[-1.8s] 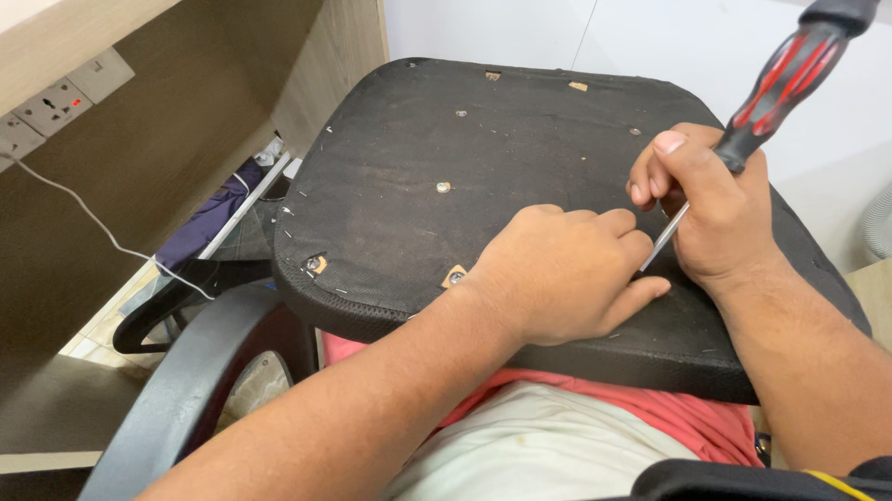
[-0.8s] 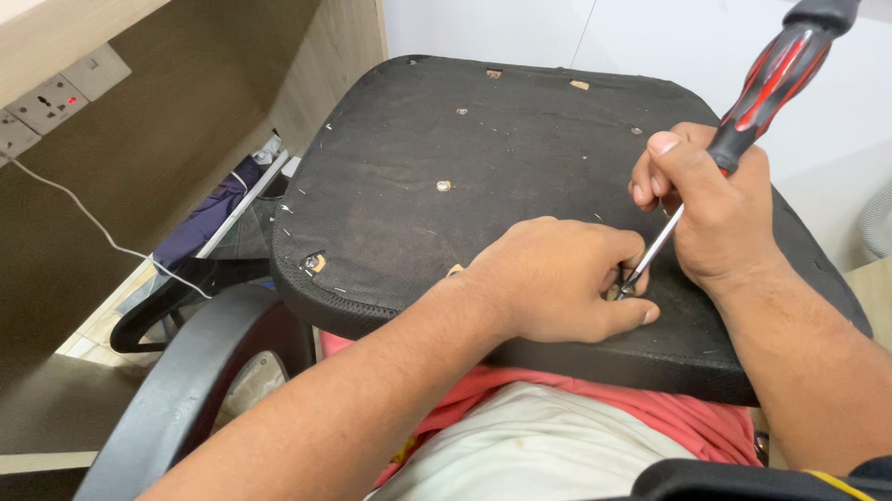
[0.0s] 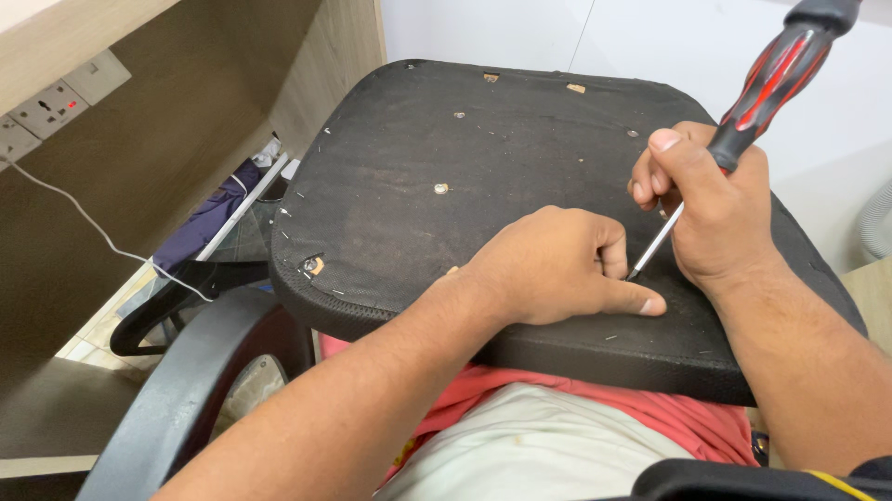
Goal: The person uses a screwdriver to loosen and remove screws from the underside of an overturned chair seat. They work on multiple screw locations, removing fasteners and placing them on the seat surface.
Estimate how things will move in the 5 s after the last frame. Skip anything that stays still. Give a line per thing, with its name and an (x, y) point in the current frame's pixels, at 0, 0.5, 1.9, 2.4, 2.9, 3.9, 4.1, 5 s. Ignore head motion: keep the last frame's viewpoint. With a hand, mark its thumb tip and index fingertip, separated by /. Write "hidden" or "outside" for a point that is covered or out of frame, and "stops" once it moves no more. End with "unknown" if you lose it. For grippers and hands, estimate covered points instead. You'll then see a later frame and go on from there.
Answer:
left hand: (644, 311)/(589, 293) (642, 312)/(593, 290) (645, 320)/(614, 301) (652, 304)/(580, 290) (664, 308)/(595, 284) (658, 297)/(603, 286) (646, 296)/(608, 299) (646, 308)/(641, 301)

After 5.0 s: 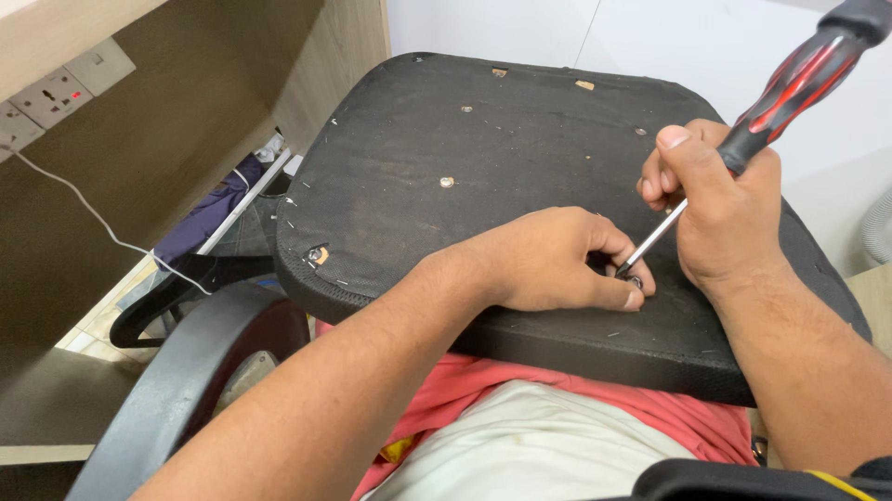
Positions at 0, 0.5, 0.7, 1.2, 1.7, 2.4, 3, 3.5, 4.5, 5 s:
red and black screwdriver: (746, 142) (746, 141) (751, 139) (751, 136) (747, 137) (753, 136) (744, 138) (754, 134) (760, 130) (791, 121)
left hand: (649, 310)/(644, 303) (643, 310)/(630, 299) (640, 315)/(603, 290) (631, 314)/(587, 293) (633, 326)/(604, 297) (636, 312)/(584, 295) (654, 309)/(598, 290) (640, 315)/(587, 293) (643, 312)/(642, 287) (640, 311)/(608, 289)
right hand: (675, 134)/(679, 181) (677, 133)/(681, 180) (680, 129)/(685, 179) (681, 123)/(685, 170) (681, 125)/(683, 174) (682, 125)/(684, 174) (679, 128)/(678, 176) (688, 123)/(685, 169) (698, 115)/(693, 159) (722, 124)/(728, 160)

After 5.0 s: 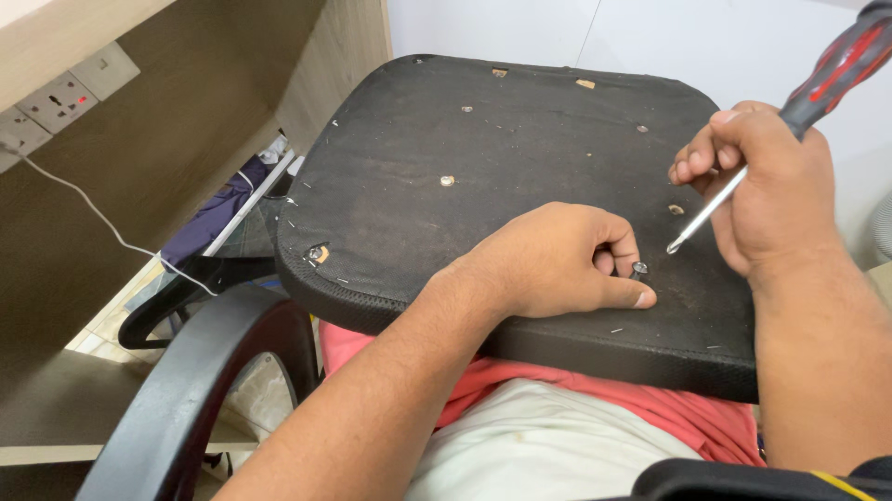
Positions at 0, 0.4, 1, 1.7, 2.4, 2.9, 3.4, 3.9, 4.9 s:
red and black screwdriver: (800, 113) (823, 150) (820, 152) (597, 183) (538, 234) (537, 232) (590, 144) (558, 119) (522, 136)
small dark metal screw: (638, 270) (646, 271) (637, 263) (555, 136) (583, 172) hidden hidden hidden hidden
small dark metal screw: hidden hidden hidden hidden hidden hidden (465, 266) (472, 259) (485, 246)
left hand: (645, 306)/(612, 284) (649, 304)/(632, 290) (664, 293)/(624, 281) (566, 141)/(575, 121) (598, 174)/(566, 169) (601, 178)/(568, 179) (498, 154)/(491, 148) (498, 270)/(473, 237) (496, 265)/(469, 256)
right hand: (729, 116)/(735, 153) (746, 139)/(746, 192) (748, 137)/(740, 191) (589, 221)/(599, 196) (597, 210)/(588, 165) (575, 227)/(580, 197) (598, 167)/(593, 162) (535, 148)/(521, 131) (504, 177)/(492, 144)

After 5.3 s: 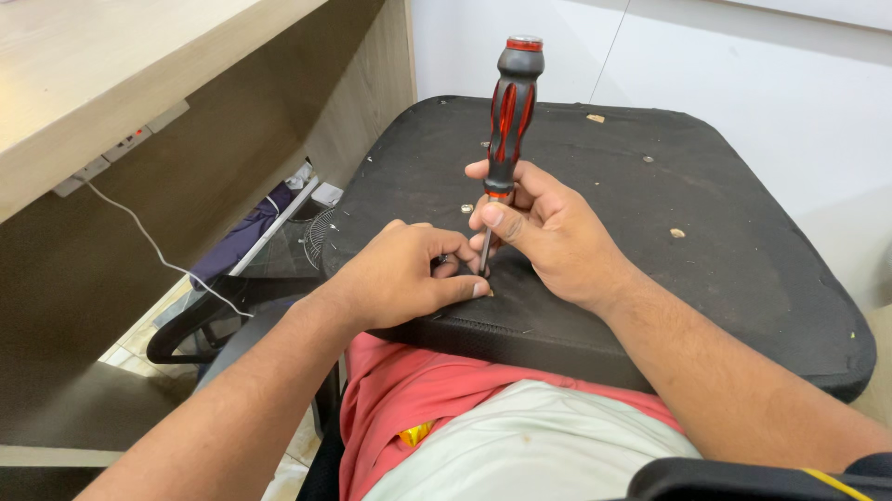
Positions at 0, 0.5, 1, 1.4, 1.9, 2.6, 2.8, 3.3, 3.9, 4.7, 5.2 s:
red and black screwdriver: (500, 171) (492, 177) (490, 177) (494, 174) (491, 178) (485, 177) (497, 176) (510, 175) (535, 175) (536, 169) (540, 167)
left hand: (481, 292)/(460, 283) (482, 293)/(478, 272) (476, 282)/(462, 279) (476, 284)/(471, 274) (478, 284)/(466, 278) (485, 286)/(484, 279) (472, 292)/(435, 283) (495, 283)/(496, 277) (486, 283)/(455, 279) (490, 287)/(453, 271) (491, 294)/(469, 275)
right hand: (488, 210)/(471, 176) (485, 217)/(461, 172) (484, 211)/(456, 171) (488, 209)/(459, 158) (474, 230)/(457, 224) (467, 233)/(438, 229) (470, 234)/(440, 229) (467, 228)/(437, 225) (469, 221)/(441, 213) (474, 235)/(452, 215) (476, 236)/(455, 214)

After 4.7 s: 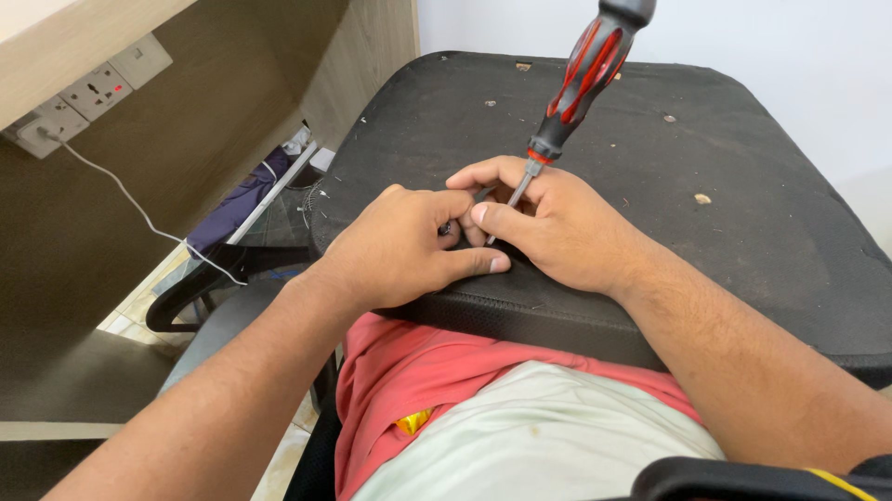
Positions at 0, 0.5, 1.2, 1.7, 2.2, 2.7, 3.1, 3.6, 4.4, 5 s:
red and black screwdriver: (552, 134) (556, 132) (492, 141) (479, 152) (478, 151) (533, 117) (535, 122) (527, 127) (467, 136) (474, 141)
left hand: (500, 266)/(458, 249) (501, 274)/(476, 253) (492, 244)/(476, 238) (501, 270)/(501, 255) (496, 266)/(487, 240) (502, 255)/(477, 256) (502, 259)/(468, 259) (494, 255)/(467, 261) (497, 258)/(496, 242) (504, 268)/(483, 233)
right hand: (482, 210)/(457, 187) (484, 211)/(460, 187) (497, 183)/(485, 178) (490, 191)/(476, 191) (492, 189)/(481, 194) (489, 169)/(499, 204) (488, 174)/(491, 201) (485, 185)/(480, 200) (462, 218)/(465, 234) (469, 214)/(478, 236)

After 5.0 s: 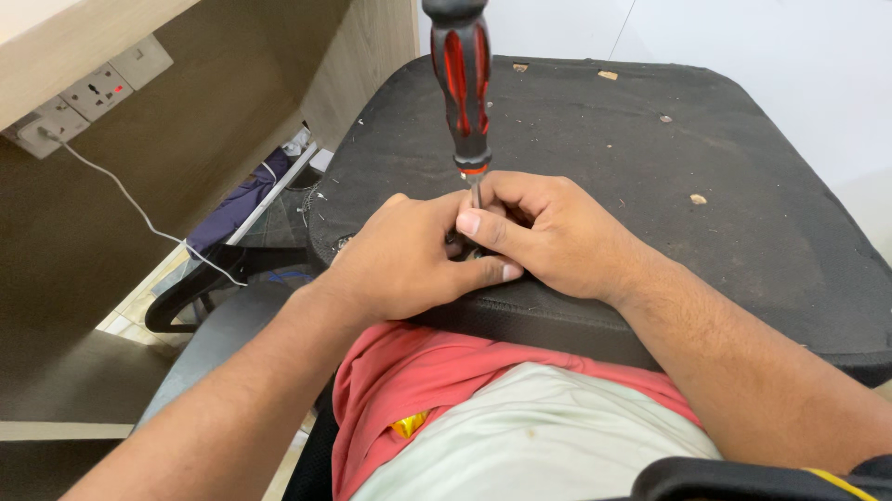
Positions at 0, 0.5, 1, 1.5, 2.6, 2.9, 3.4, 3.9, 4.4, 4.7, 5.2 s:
red and black screwdriver: (471, 145) (480, 138) (471, 132) (474, 130) (495, 125) (490, 125) (512, 124) (547, 126) (546, 121) stops
left hand: (501, 271)/(481, 236) (505, 246)/(474, 222) (495, 275)/(476, 242) (482, 274)/(466, 259) (486, 274)/(469, 266) (485, 270)/(469, 255) (489, 277)/(486, 263) (498, 266)/(460, 248) (488, 266)/(455, 255) (500, 255)/(468, 244) (495, 271)/(493, 258)
right hand: (466, 217)/(475, 239) (474, 217)/(482, 235) (468, 220)/(469, 232) (470, 220)/(477, 233) (471, 215)/(469, 225) (469, 216)/(470, 225) (469, 216)/(469, 222) (476, 206)/(470, 220) stops

